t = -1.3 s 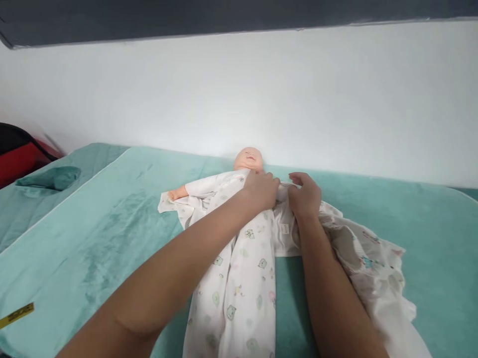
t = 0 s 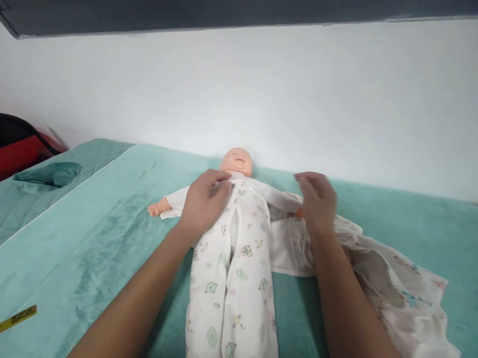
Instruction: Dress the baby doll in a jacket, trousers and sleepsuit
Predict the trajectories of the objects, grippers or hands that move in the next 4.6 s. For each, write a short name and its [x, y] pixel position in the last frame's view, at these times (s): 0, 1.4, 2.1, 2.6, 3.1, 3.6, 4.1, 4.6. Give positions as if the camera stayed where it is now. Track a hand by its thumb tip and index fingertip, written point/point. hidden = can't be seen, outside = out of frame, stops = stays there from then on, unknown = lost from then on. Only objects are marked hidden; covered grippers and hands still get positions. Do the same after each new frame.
white trousers with green animal print: [232, 271] [220, 289] [218, 334] [216, 337] [218, 329] outside outside outside
left hand: [230, 183]/[234, 180] [221, 209]/[209, 212] [211, 261]/[206, 238] [214, 249]/[207, 244] [205, 244]/[197, 251] [210, 321]/[193, 319] outside/[199, 324] outside/[207, 341]
right hand: [300, 181]/[297, 179] [246, 219]/[254, 206] [268, 232]/[269, 232] [261, 246]/[266, 245] [258, 266]/[273, 271] [251, 323]/[275, 326] outside/[261, 319] outside/[254, 348]

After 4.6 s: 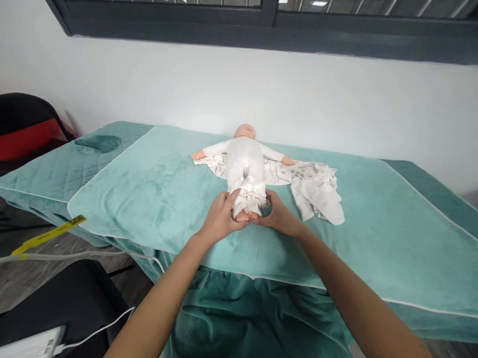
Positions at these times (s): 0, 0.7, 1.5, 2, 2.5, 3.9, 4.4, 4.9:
white trousers with green animal print: [248, 200] [254, 216] [249, 236] [258, 234] [268, 196] [255, 201] [248, 190] [243, 173]
left hand: [246, 223]/[239, 191] [247, 207]/[249, 194] [250, 247]/[239, 241] [261, 233]/[241, 232] [260, 179]/[246, 189] [231, 141]/[221, 157] [246, 100]/[242, 114] [249, 165]/[239, 148]
right hand: [252, 221]/[259, 192] [264, 211]/[257, 209] [269, 221]/[273, 219] [275, 199]/[294, 198] [303, 84]/[328, 129] [279, 128]/[321, 136] [245, 105]/[275, 127] [247, 119]/[256, 112]

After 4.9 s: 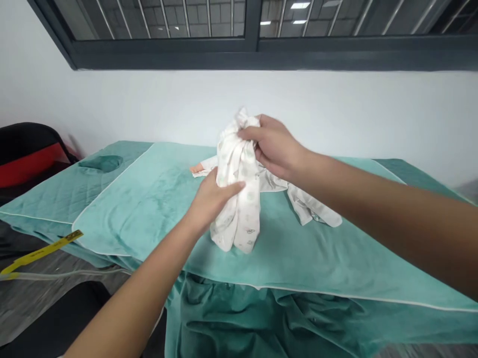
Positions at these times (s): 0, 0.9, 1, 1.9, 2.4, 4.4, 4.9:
baby doll with white cloth body: [205, 166] [244, 172] [239, 166] [182, 158] stops
white trousers with green animal print: [238, 184] [219, 229] [219, 229] [219, 229] [220, 226] hidden hidden
white baby jacket with faint print: [272, 182] [272, 182] [272, 182] [272, 182] [252, 179] hidden hidden
right hand: [236, 137]/[244, 131] [243, 149]/[251, 147] [242, 147]/[243, 150] [193, 141]/[197, 149] [250, 170]/[256, 169] [268, 220]/[264, 222] [270, 217]/[266, 221]

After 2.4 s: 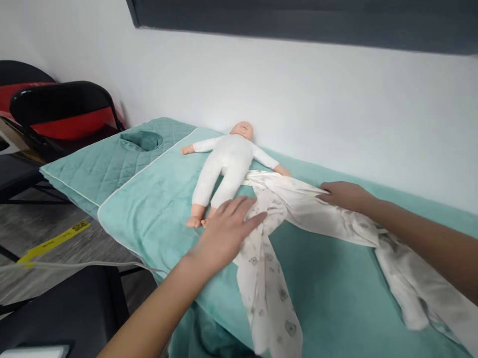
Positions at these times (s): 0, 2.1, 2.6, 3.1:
white trousers with green animal print: [265, 273] hidden hidden outside
white wrap jacket with teal-print sleeves: [426, 288] [426, 288] [426, 288] [422, 269]
right hand: [315, 197]/[325, 199] [365, 317]/[344, 304] [373, 317]/[353, 311] [466, 297]/[458, 272]

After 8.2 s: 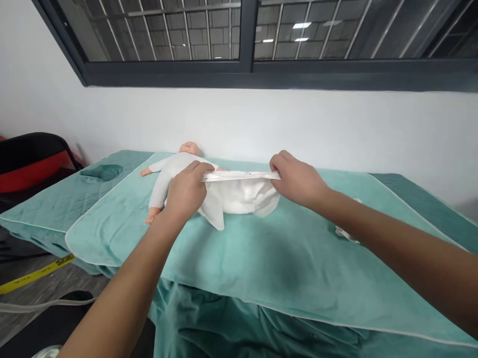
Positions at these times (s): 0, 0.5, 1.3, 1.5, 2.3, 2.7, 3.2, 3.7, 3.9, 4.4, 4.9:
white wrap jacket with teal-print sleeves: [239, 195] [240, 212] [251, 206] [260, 210] [239, 216] [231, 220] [257, 223] [248, 214] [248, 214] [248, 211] [249, 207]
left hand: [198, 182]/[215, 172] [195, 180]/[206, 167] [197, 182]/[204, 169] [200, 188]/[206, 175] [192, 179]/[200, 161] [188, 188]/[189, 176] [211, 191]/[203, 187] [233, 198]/[238, 195] [238, 198]/[237, 193] [239, 193]/[237, 181] [238, 192]/[236, 182]
right hand: [279, 178]/[276, 176] [280, 199]/[274, 193] [316, 186]/[310, 183] [321, 186]/[306, 173] [270, 218]/[269, 218] [296, 202]/[284, 202] [308, 195]/[304, 194] [259, 200]/[255, 198] [258, 198]/[259, 196] [255, 197]/[258, 189] [262, 194]/[262, 184]

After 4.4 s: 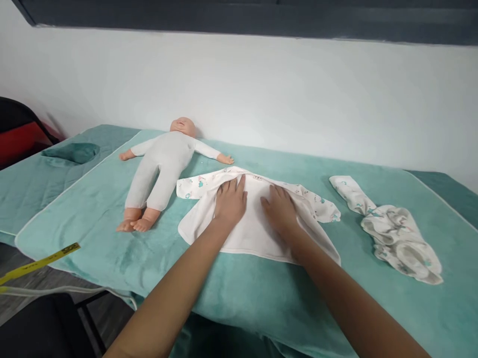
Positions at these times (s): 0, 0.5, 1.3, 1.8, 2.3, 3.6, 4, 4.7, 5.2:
left hand: [245, 193]/[243, 176] [244, 191]/[241, 177] [241, 186]/[237, 176] [243, 190]/[239, 182] [242, 188]/[240, 186] [305, 245]/[309, 231] [281, 245]/[287, 240] [195, 213]/[201, 203] [195, 194]/[187, 186]
right hand: [265, 199]/[269, 187] [274, 194]/[275, 180] [262, 186]/[269, 177] [330, 200]/[334, 200] [344, 197]/[345, 187] [327, 229]/[323, 222] [312, 230]/[309, 227] [231, 209]/[230, 202] [227, 202]/[223, 199]

